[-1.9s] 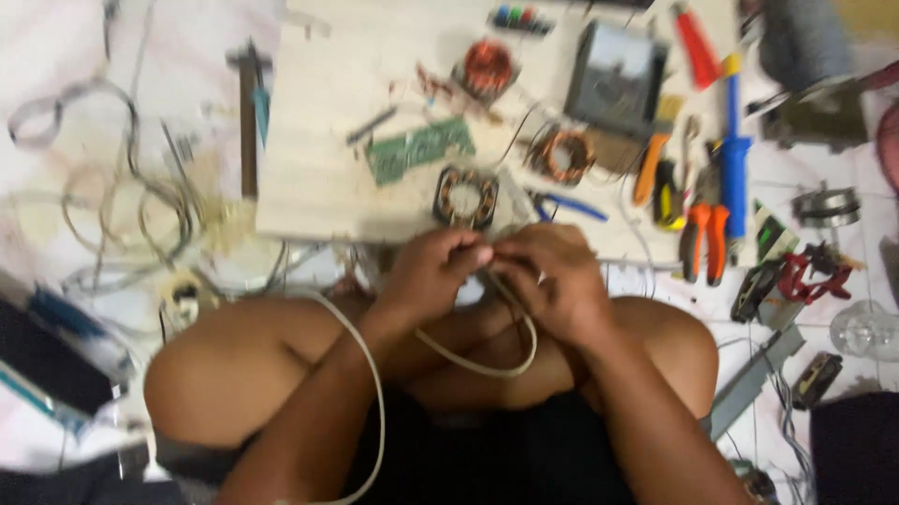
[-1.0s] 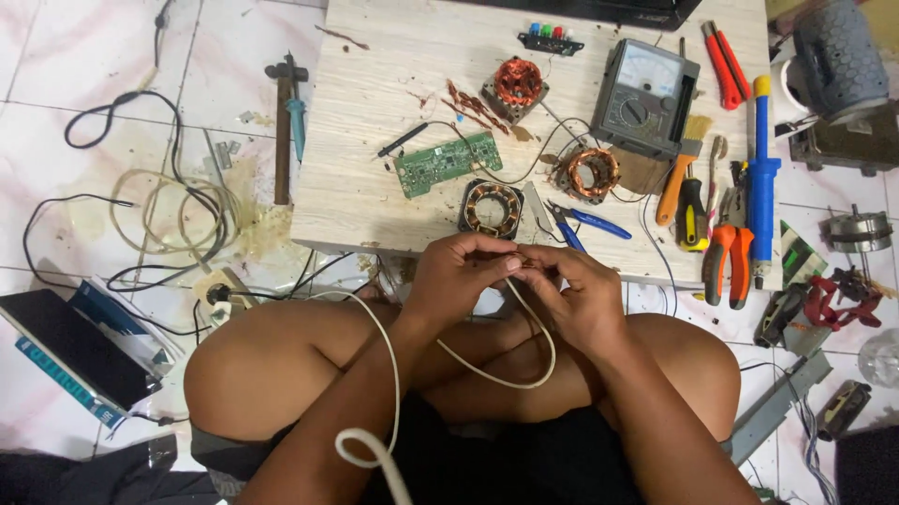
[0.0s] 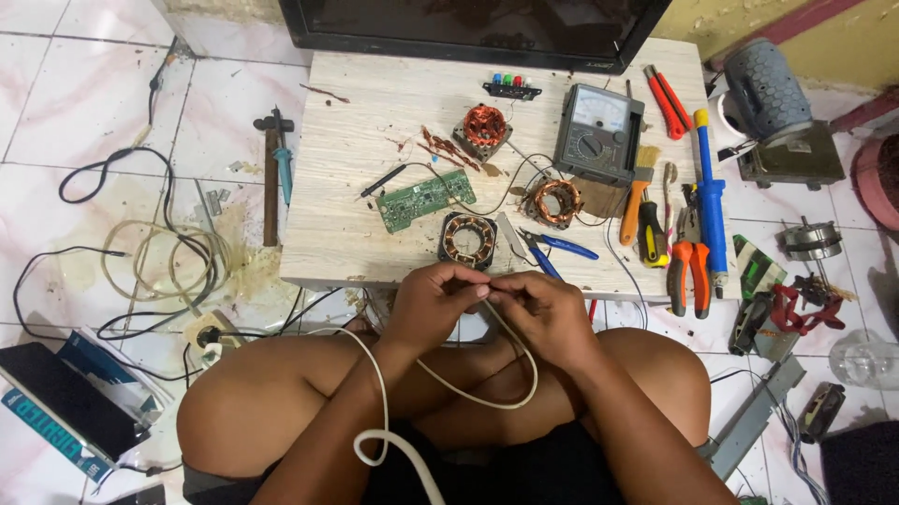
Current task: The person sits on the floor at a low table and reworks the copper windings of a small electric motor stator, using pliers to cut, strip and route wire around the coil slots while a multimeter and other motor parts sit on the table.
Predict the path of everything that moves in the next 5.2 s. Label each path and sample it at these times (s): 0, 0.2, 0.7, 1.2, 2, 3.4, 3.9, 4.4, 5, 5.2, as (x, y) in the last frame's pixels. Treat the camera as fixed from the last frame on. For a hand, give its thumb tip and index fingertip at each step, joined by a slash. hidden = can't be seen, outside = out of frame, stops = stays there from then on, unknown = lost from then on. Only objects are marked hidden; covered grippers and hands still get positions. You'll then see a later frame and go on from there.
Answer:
left hand: (485, 291)/(486, 280) (486, 291)/(489, 279) (493, 285)/(493, 277) (481, 275)/(483, 272) (495, 281)/(494, 276) (493, 290)/(498, 275) (466, 271)/(460, 250) (424, 230)/(420, 220) (426, 244)/(435, 232) (427, 241)/(437, 233)
right hand: (496, 300)/(496, 287) (503, 295)/(502, 285) (505, 293)/(503, 288) (489, 300)/(489, 282) (500, 297)/(500, 293) (507, 300)/(508, 288) (518, 285)/(519, 267) (522, 186)/(532, 174) (464, 269)/(455, 245) (462, 260)/(463, 258)

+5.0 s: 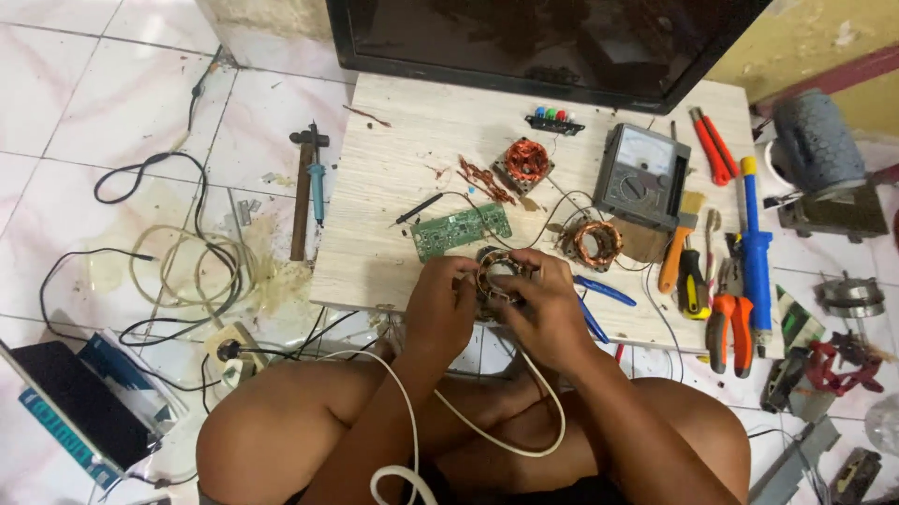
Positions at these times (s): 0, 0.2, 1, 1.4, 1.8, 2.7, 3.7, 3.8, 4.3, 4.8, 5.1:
short white power cable: (545, 452) (545, 452) (544, 452) (543, 451) (538, 458) (541, 450) (546, 452) (544, 448) (543, 444) (542, 445) (556, 430)
left hand: (465, 277)/(474, 264) (466, 273)/(475, 266) (481, 282)/(485, 281) (478, 287)/(492, 282) (486, 294)/(489, 303) (487, 286)/(493, 286) (505, 284)/(510, 278) (501, 284)/(505, 275) (500, 329)/(510, 256) (503, 313)/(507, 260) (517, 308)/(499, 256)
right hand: (501, 304)/(493, 279) (501, 296)/(501, 294) (496, 301)/(496, 285) (498, 296)/(498, 288) (557, 285)/(549, 292) (581, 246)/(569, 226) (513, 317)/(512, 311) (516, 307)/(509, 305) (546, 287)/(540, 295) (582, 280)/(572, 282) (611, 277)/(598, 280)

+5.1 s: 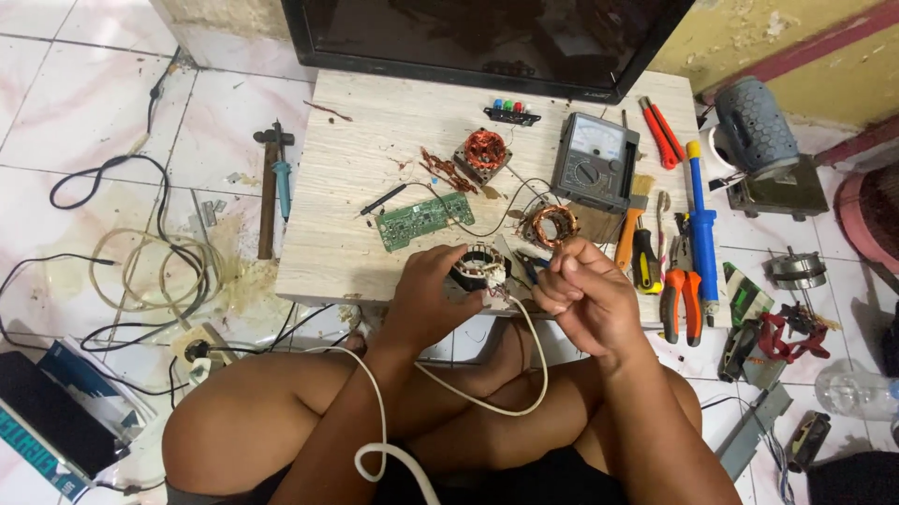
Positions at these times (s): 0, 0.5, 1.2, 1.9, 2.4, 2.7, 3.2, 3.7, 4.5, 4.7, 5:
short white power cable: (527, 412) (528, 408) (521, 411) (519, 409) (518, 410) (519, 408) (519, 411) (522, 412) (524, 410) (527, 405) (528, 390)
blue-handled cutting pliers: (531, 265) (531, 265) (531, 265) (545, 267) (494, 303) (490, 304) (517, 296) (532, 284) (536, 269) stops
left hand: (484, 296)/(466, 247) (474, 297)/(468, 242) (456, 269)/(466, 266) (451, 278)/(457, 276) (436, 264)/(445, 265) (437, 264)/(445, 264) (452, 282)/(450, 277) (453, 273)/(452, 255) (462, 301)/(465, 279) (473, 299)/(466, 270) (477, 286)/(464, 261)
right hand: (570, 261)/(558, 264) (547, 264)/(534, 262) (555, 273)/(558, 270) (564, 257)/(555, 262) (500, 318)/(492, 285) (493, 316)/(486, 286) (520, 318)/(517, 285) (529, 301)/(536, 268) (499, 301)/(503, 281) (487, 311)/(502, 275) (492, 293)/(494, 275)

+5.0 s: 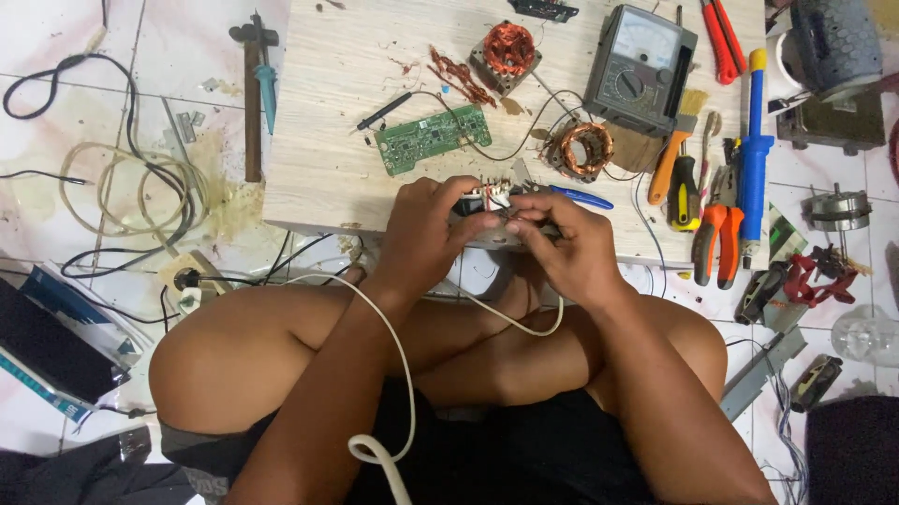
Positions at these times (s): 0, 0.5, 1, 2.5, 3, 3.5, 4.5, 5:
black motor stator with copper windings: (485, 199) (479, 189) (468, 180) stops
short white power cable: (544, 334) (541, 329) (545, 309) (620, 239) (486, 173) (477, 207) (647, 367) (578, 251)
left hand: (494, 219)/(479, 189) (491, 207)/(477, 165) (477, 189)/(457, 158) (553, 333)/(551, 334) (437, 206)/(446, 212) (485, 278)/(485, 273) (419, 379)/(417, 335) (452, 122)/(482, 118)
right hand: (510, 227)/(514, 206) (509, 221)/(513, 208) (530, 263)/(528, 259) (622, 157)/(562, 186) unknown

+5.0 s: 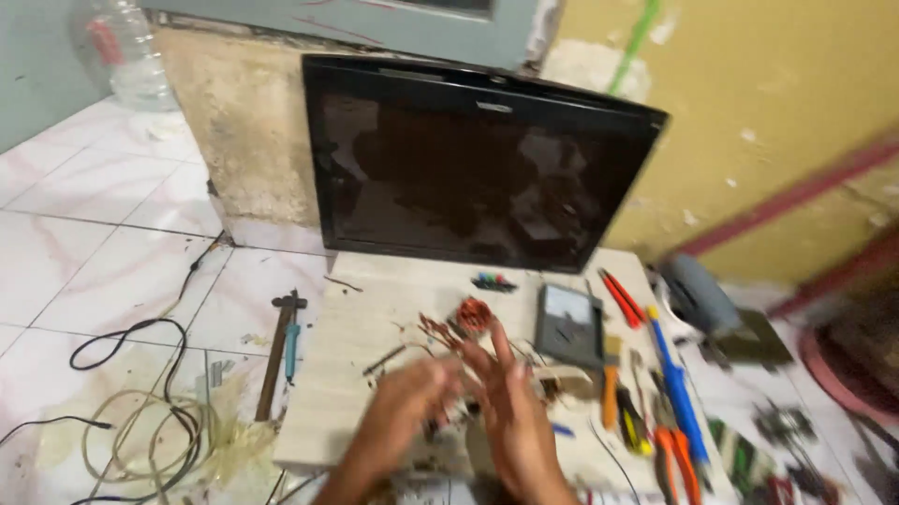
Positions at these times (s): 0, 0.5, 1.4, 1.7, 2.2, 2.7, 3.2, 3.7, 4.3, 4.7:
short white power cable: (546, 468) (496, 384) (542, 369) (542, 479) outside outside outside outside outside outside
blue-handled cutting pliers: (558, 429) (558, 429) (558, 429) (558, 429) (524, 388) (505, 400) (506, 395) (510, 400) (496, 408) (492, 405)
left hand: (437, 376)/(459, 369) (439, 388)/(443, 384) (367, 414)/(374, 420) (366, 415)/(370, 418) (437, 407)/(446, 394) (451, 430)/(465, 420) (458, 426)/(461, 418) (420, 396)/(416, 388) (438, 410)/(432, 388) (429, 401)/(441, 387)
right hand: (518, 367)/(488, 331) (455, 393)/(454, 353) (538, 415)/(552, 450) (549, 441)/(556, 435) (536, 390)/(531, 392) (494, 413)/(488, 410) (491, 406)/(499, 419) (488, 408)/(500, 421) (479, 422)/(488, 430) (479, 419)/(484, 425)

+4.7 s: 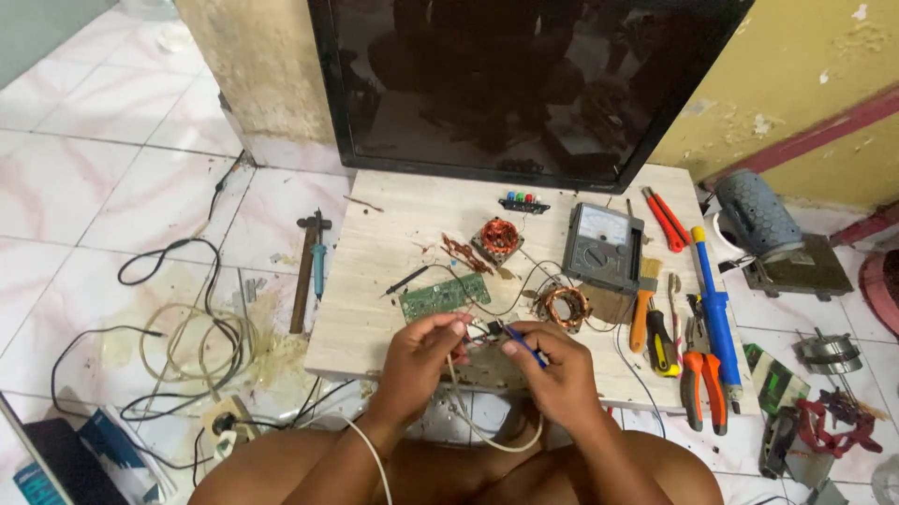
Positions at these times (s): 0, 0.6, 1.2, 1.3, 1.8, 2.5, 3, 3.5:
short white power cable: (520, 449) (520, 452) (514, 462) (508, 462) (516, 464) (524, 463) (486, 488) (490, 443)
blue-handled cutting pliers: (520, 341) (520, 345) (517, 350) (530, 339) (544, 324) (523, 346) (560, 329) (512, 348)
left hand: (459, 330)/(471, 318) (455, 328)/(466, 317) (467, 329)/(472, 323) (468, 332)/(473, 325) (480, 349)/(477, 337) (485, 350)/(480, 343) (436, 321)/(432, 311) (480, 352)/(463, 329)
right hand: (508, 352)/(512, 358) (506, 357)/(515, 363) (491, 355)/(498, 351) (508, 347)/(511, 350) (520, 336)/(525, 342) (498, 357)/(502, 351) (544, 339)/(553, 355) (507, 366)/(518, 350)

